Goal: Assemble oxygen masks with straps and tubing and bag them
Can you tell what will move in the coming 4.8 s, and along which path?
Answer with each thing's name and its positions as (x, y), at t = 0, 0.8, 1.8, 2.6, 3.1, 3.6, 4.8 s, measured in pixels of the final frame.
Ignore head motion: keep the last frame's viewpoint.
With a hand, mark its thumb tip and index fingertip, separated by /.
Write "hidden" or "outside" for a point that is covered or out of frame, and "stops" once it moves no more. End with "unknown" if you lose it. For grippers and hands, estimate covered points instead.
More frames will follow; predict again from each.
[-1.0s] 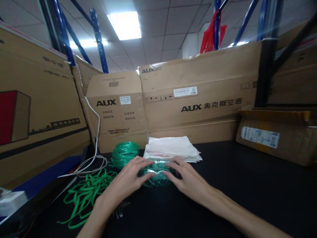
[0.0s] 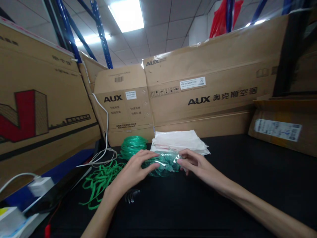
clear green oxygen mask: (168, 160) (191, 194) (187, 190) (192, 190) (192, 190) (191, 193) (190, 180)
small metal nose clip: hidden hidden (168, 192) (175, 191) (176, 191) (180, 198) (182, 175)
left hand: (159, 167)/(161, 159) (145, 186)/(146, 191) (165, 192)/(168, 195) (178, 197)/(180, 192) (179, 196)/(181, 191) (179, 193)/(179, 199) (178, 171)/(177, 171)
right hand: (177, 161)/(177, 161) (193, 194)/(191, 194) (188, 191)/(196, 190) (190, 189)/(186, 182) (193, 189)/(186, 183) (194, 193)/(185, 185) (182, 191)/(189, 174)

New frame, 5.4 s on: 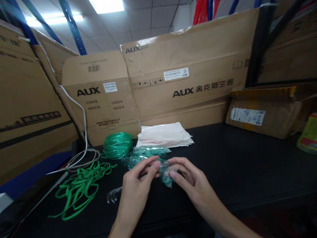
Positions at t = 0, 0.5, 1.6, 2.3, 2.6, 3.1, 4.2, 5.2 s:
clear green oxygen mask: (166, 173) (162, 173) (162, 175) (162, 176) (161, 176) (161, 177) (178, 193) (158, 178)
small metal nose clip: (162, 163) (161, 164) (161, 166) (162, 168) (160, 167) (161, 168) (175, 193) (159, 170)
left hand: (159, 163)/(158, 158) (157, 167)/(158, 167) (159, 168)/(159, 172) (160, 170)/(159, 173) (158, 169)/(158, 172) (159, 169)/(158, 172) (168, 187)/(175, 183) (156, 174)/(157, 173)
right hand: (169, 171)/(167, 165) (163, 171)/(160, 165) (164, 173)/(164, 171) (163, 175)/(163, 175) (160, 174)/(159, 171) (163, 175)/(160, 171) (164, 172)/(165, 182) (159, 187)/(154, 164)

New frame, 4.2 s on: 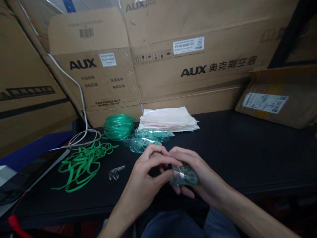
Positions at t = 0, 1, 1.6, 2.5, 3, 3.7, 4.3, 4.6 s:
clear green oxygen mask: (184, 176) (162, 160) (160, 158) (157, 166) (158, 165) (162, 164) (180, 162) (179, 168)
small metal nose clip: (181, 175) (164, 152) (166, 151) (164, 156) (165, 155) (171, 160) (176, 165) (175, 174)
left hand: (173, 169)/(181, 166) (160, 156)/(161, 155) (162, 154)/(164, 151) (158, 155)/(163, 154) (161, 156)/(164, 154) (163, 156)/(168, 152) (124, 152)/(129, 152) (99, 168)/(97, 170)
right hand: (169, 154)/(170, 164) (164, 168)/(158, 146) (167, 160)/(155, 145) (166, 165)/(152, 161) (163, 164)/(153, 166) (165, 153)/(154, 147) (185, 143)/(168, 151) (186, 146)/(167, 156)

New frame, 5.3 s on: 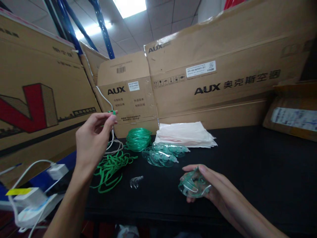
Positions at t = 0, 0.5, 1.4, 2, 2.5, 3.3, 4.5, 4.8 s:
clear green oxygen mask: (194, 184) (211, 171) (231, 161) (228, 178) (225, 179) (217, 169) (214, 172) (213, 172)
small metal nose clip: (190, 190) (206, 174) (216, 179) (224, 183) (221, 183) hidden hidden hidden
green elastic strap: (112, 126) (188, 167) (204, 176) (184, 170) (182, 170) (199, 163) (192, 171) (191, 170)
left hand: (116, 117)/(114, 117) (183, 165)/(184, 168) (205, 182)/(205, 174) (198, 182)/(204, 187) (207, 187)/(205, 184) (203, 164)/(203, 165) (197, 167)/(200, 171) (195, 165)/(198, 170)
right hand: (199, 165)/(182, 171) (217, 156)/(201, 162) (241, 150)/(225, 154) (227, 153)/(215, 168) (225, 155)/(213, 169) (221, 155)/(214, 163) (215, 159)/(212, 168) (214, 160)/(211, 168)

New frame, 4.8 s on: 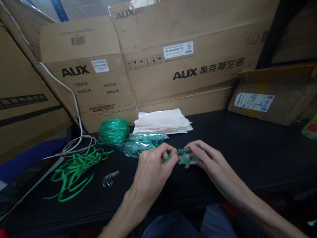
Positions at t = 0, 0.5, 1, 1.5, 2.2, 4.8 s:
green elastic strap: (168, 157) (170, 160) (139, 161) (175, 155) (175, 156) (160, 161)
left hand: (172, 152)/(175, 156) (175, 155)/(176, 161) (175, 152)/(179, 153) (182, 157)/(181, 154) (179, 159)/(181, 154) unknown
right hand: (189, 145)/(186, 152) (187, 147)/(182, 152) (188, 149)/(180, 148) (184, 154)/(185, 155) (187, 152)/(189, 156) (184, 156)/(180, 147)

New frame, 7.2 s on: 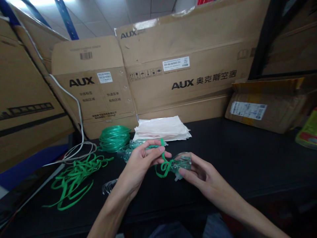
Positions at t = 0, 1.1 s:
left hand: (169, 147)/(162, 145) (181, 167)/(178, 155)

